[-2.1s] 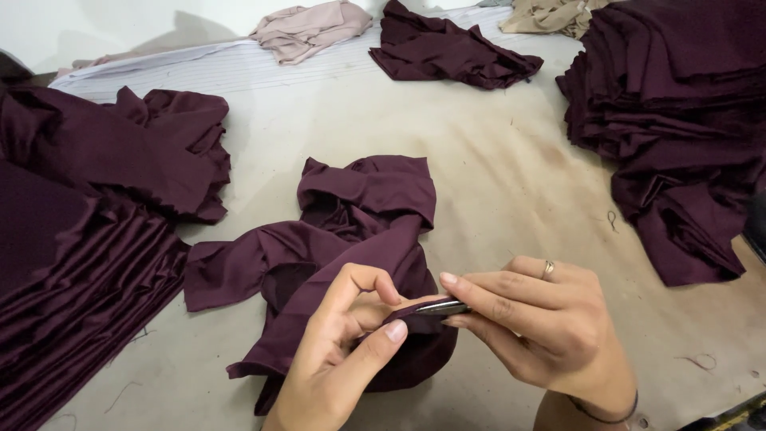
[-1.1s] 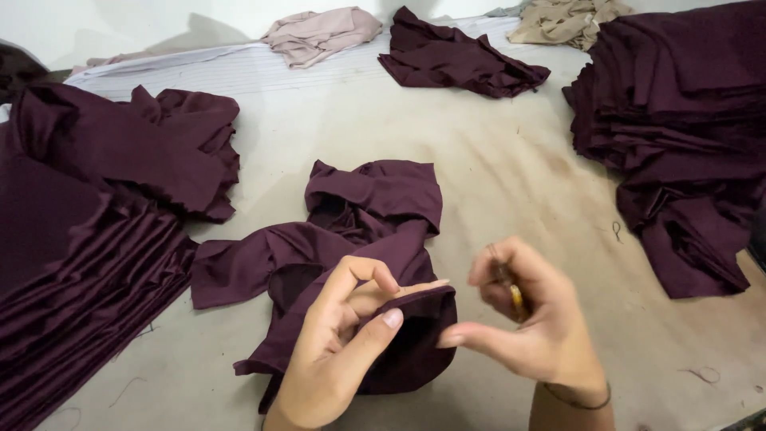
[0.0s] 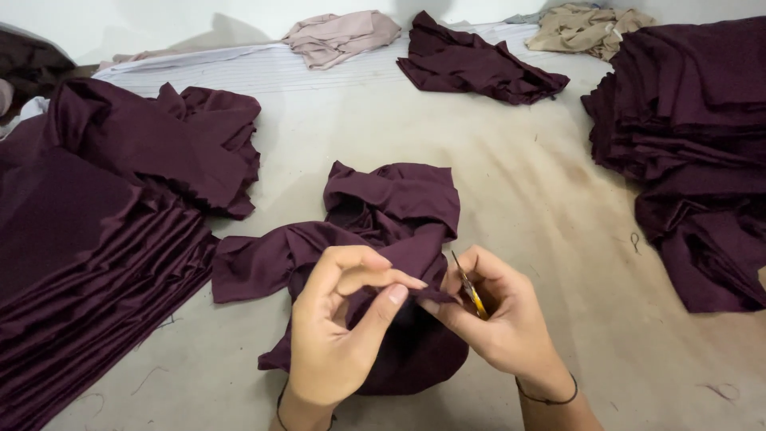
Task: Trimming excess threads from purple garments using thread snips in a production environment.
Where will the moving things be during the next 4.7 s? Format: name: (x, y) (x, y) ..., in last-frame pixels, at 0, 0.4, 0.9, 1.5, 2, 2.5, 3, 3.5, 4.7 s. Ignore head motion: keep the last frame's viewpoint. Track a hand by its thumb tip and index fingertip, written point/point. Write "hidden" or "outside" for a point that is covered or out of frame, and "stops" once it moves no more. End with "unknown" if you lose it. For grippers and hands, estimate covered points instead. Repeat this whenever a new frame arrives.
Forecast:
purple satin garment: (389, 245) (380, 258) (381, 264) (395, 262) (396, 260) (389, 258) stops
yellow-handled thread snips: (470, 291) (444, 281) (462, 285) (505, 257) (522, 249) (498, 262) (472, 301) (469, 300) (462, 300)
left hand: (399, 285)/(383, 272) (341, 268)/(334, 290) (326, 262)/(314, 278) (385, 286)/(374, 287) (411, 298)/(411, 288) (416, 293)/(427, 282) (428, 299)/(445, 295) (431, 300)/(448, 294) (434, 305)/(453, 294)
right hand: (424, 300)/(463, 303) (412, 299)/(435, 290) (444, 296)/(451, 303) (473, 267)/(495, 263) (492, 254)/(511, 255) (476, 271)/(466, 241) (468, 307)/(474, 275) (467, 305)/(471, 277) (467, 301)/(473, 283)

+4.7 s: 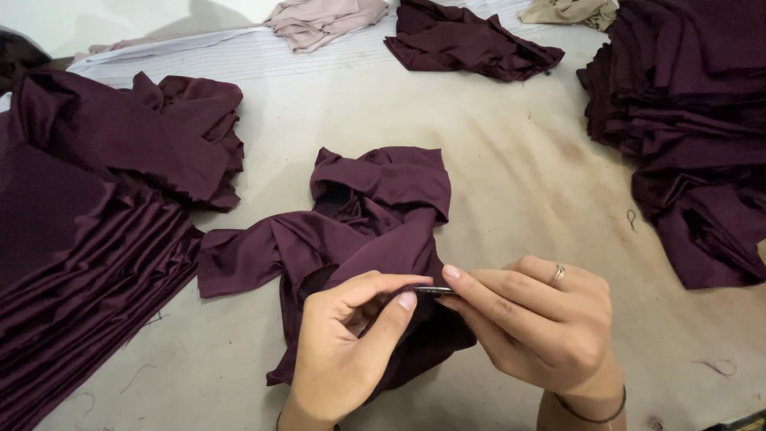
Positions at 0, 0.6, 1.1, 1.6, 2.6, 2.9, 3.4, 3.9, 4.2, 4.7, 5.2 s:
purple satin garment: (365, 254) (363, 255) (364, 264) (353, 272) (394, 270) (376, 254) (359, 272) (375, 266) (378, 270) (368, 254) (362, 259)
yellow-handled thread snips: (439, 290) (446, 279) (437, 285) (453, 305) (457, 326) (431, 291) (486, 267) (513, 247) (512, 242) (446, 241) (542, 215)
left hand: (413, 296)/(433, 283) (406, 288)/(427, 280) (336, 261)/(352, 248) (274, 242)/(283, 228) (403, 312)/(400, 231) (355, 268)/(365, 270) (219, 247)/(225, 242) (233, 248)/(234, 244) (310, 258)/(315, 228) (348, 262)/(341, 275) (151, 267)/(142, 283)
right hand: (445, 290)/(449, 272) (453, 289)/(455, 260) (401, 308)/(440, 304) (425, 351)/(450, 322) (413, 353)/(443, 330) (398, 311)/(415, 303) (440, 290)/(463, 277) (477, 249)/(485, 253) (463, 252)/(494, 258) (433, 262)/(440, 246) (502, 226)/(519, 216)

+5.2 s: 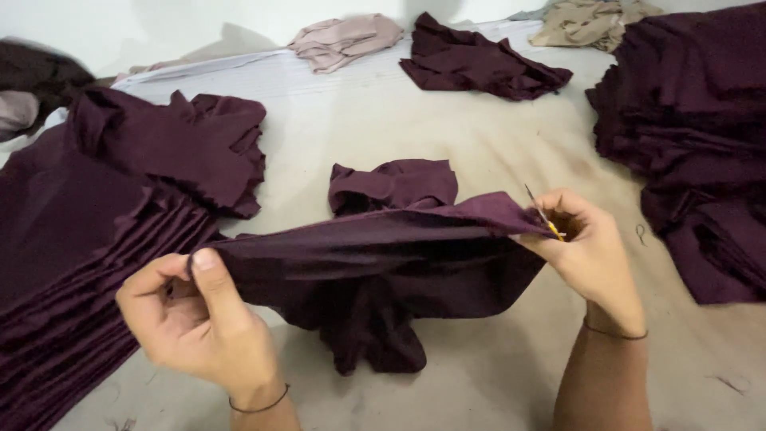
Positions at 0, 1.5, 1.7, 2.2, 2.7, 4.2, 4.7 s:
purple satin garment: (377, 257) (432, 274) (423, 275) (409, 260) (389, 249) stops
yellow-handled thread snips: (547, 221) (592, 242) (581, 229) (540, 256) (468, 293) (471, 297) (479, 294)
left hand: (192, 256)/(183, 270) (421, 273)/(431, 247) (408, 279)/(407, 270) (407, 283)/(410, 278) (408, 277)/(408, 282) (415, 283)/(412, 289) (417, 281)/(412, 289)
right hand: (509, 232)/(526, 223) (560, 252)/(557, 282) (552, 235)/(555, 261) (506, 241)/(497, 209) (447, 304)/(457, 275) (448, 302)/(455, 285) (455, 301)/(458, 282)

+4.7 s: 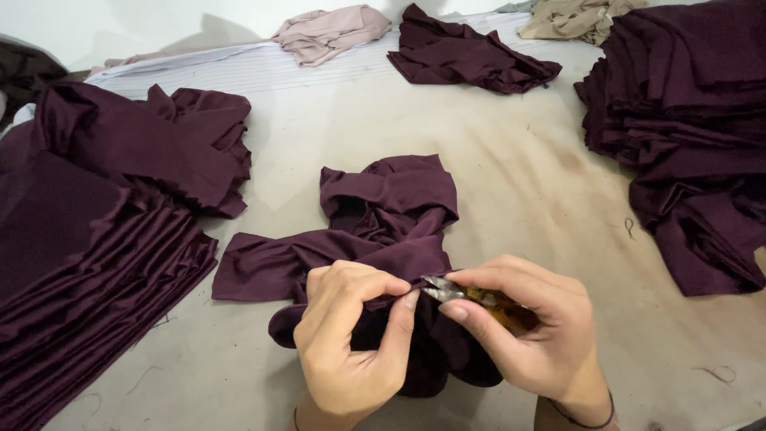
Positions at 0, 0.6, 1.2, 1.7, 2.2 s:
purple satin garment: (377, 254) (377, 254) (382, 263) (378, 280) (377, 281)
yellow-handled thread snips: (473, 298) (465, 298) (481, 270) (529, 258) (522, 244)
left hand: (410, 287)/(404, 295) (413, 288)/(407, 296) (366, 280)/(363, 283) (331, 283)/(326, 283) (329, 278)/(326, 279)
right hand: (448, 305)/(452, 285) (445, 303)/(451, 290) (441, 291)/(451, 270) (495, 268)/(504, 281) (488, 250)/(497, 263)

